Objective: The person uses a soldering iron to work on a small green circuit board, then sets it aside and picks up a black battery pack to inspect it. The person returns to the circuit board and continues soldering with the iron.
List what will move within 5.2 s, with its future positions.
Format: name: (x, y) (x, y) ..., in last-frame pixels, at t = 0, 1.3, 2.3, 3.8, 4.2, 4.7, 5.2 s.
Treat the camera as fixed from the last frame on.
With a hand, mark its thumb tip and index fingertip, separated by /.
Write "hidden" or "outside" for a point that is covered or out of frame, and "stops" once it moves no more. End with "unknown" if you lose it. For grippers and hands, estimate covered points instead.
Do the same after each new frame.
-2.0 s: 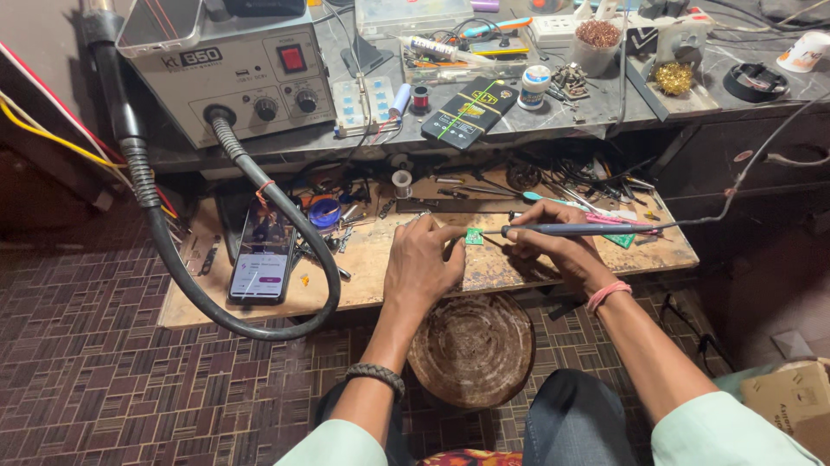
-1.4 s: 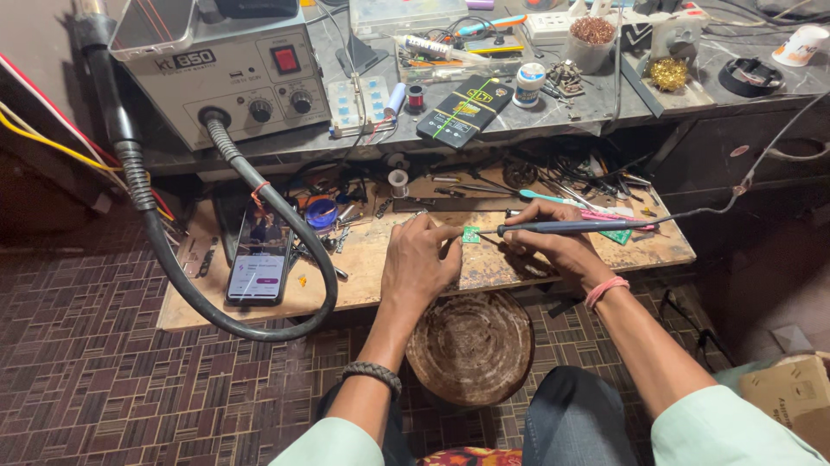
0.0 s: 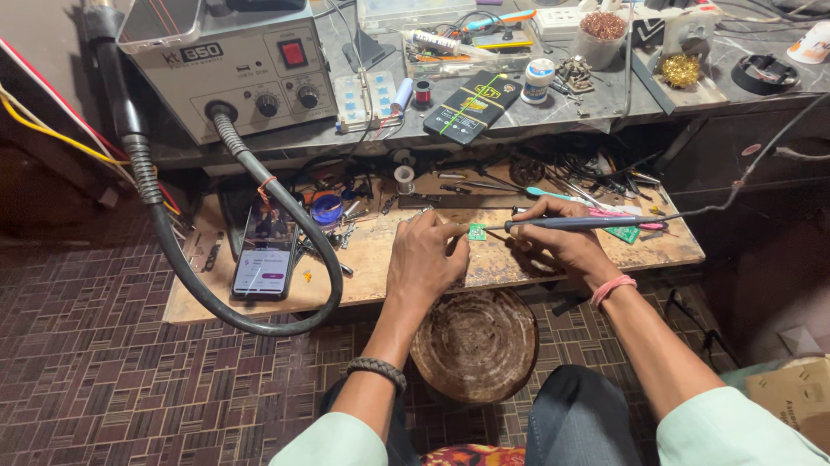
left hand: (464, 240)/(463, 227) (463, 239)/(461, 227) (381, 191)/(376, 195) (480, 235)/(475, 233) (480, 239)/(476, 235) (463, 248)/(477, 232) (469, 245)/(475, 235)

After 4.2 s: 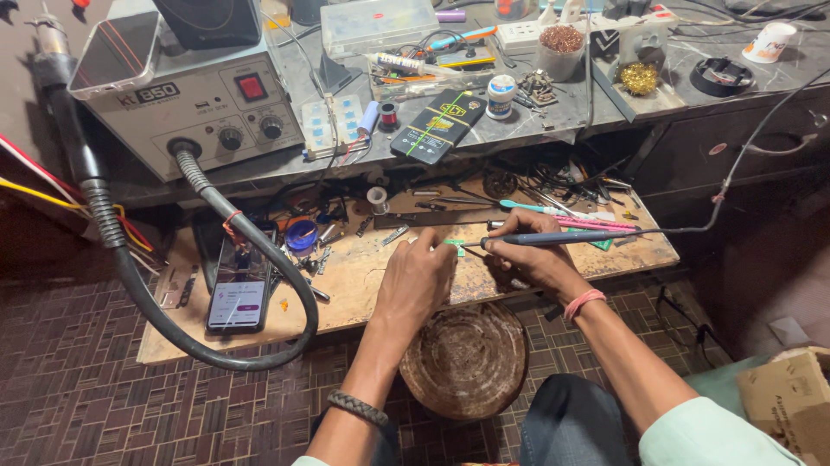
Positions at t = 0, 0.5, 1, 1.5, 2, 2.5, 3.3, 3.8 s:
left hand: (453, 257)/(449, 253) (437, 267)/(450, 251) (444, 264)/(448, 253) (446, 257)/(446, 256) (445, 259)/(446, 252) (451, 260)/(453, 248) (455, 258)/(454, 250) (448, 266)/(458, 250)

